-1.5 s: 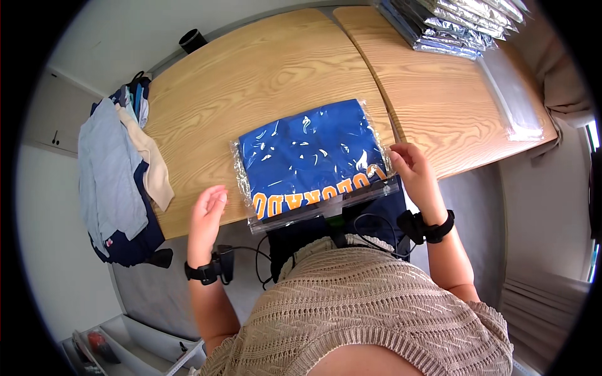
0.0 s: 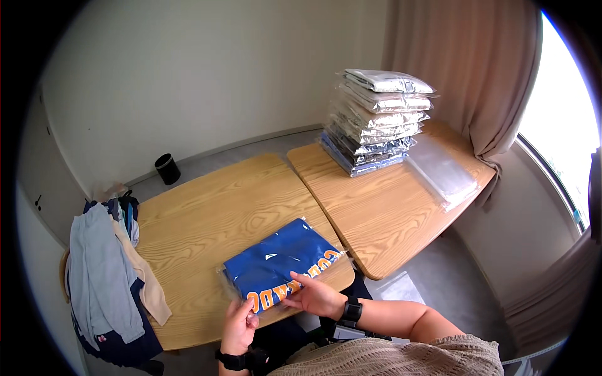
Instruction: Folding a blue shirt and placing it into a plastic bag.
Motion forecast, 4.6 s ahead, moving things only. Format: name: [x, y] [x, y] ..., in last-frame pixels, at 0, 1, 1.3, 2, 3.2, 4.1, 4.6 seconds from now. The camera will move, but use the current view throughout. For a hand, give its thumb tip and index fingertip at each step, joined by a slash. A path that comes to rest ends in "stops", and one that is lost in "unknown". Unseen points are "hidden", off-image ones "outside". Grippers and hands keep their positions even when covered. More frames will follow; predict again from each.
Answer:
blue shirt in a clear plastic bag: [280, 263] [402, 45] [385, 65] [381, 72] [389, 70] [394, 84] [390, 87]
left hand: [248, 299]/[246, 303] [252, 301]/[244, 297] [250, 304]/[243, 299] [252, 300]/[247, 296] [256, 309]/[252, 302] [253, 310]/[252, 304] [245, 266]/[247, 258]
right hand: [293, 275]/[281, 282] [430, 50]/[427, 52] [403, 61]/[399, 64] [402, 69]/[397, 70] [422, 75]/[410, 76] [421, 86]/[415, 88] [406, 91]/[404, 94]

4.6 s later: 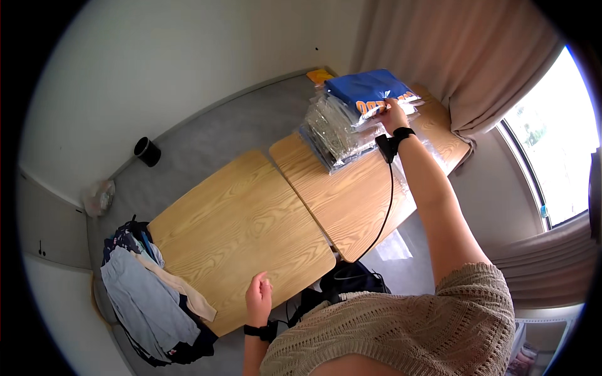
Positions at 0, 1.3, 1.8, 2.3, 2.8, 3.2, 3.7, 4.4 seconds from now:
blue shirt in a clear plastic bag: [370, 92] [378, 96] [378, 96] [378, 96] [373, 95] [373, 94] [367, 134] [342, 252]
stack of bagged folded clothes: [340, 132] [340, 132] [340, 132] [340, 132] [355, 128] [353, 131] [352, 146] [352, 180]
pile of empty clear plastic bags: [408, 171] [408, 171] [415, 140] [424, 137] stops
left hand: [267, 282]/[266, 275] [372, 108]/[362, 97] [370, 107]/[360, 98] [368, 109]/[357, 99] [368, 114]/[352, 102] [371, 106]/[351, 106] [369, 151]/[347, 150] [350, 248]/[334, 247]
right hand: [386, 98]/[383, 100] [383, 184]/[375, 181] [387, 184]/[378, 174] [403, 167]/[396, 159] [352, 127]/[348, 133] [347, 122]/[339, 134] [354, 132]/[346, 139] [393, 174]/[381, 159]

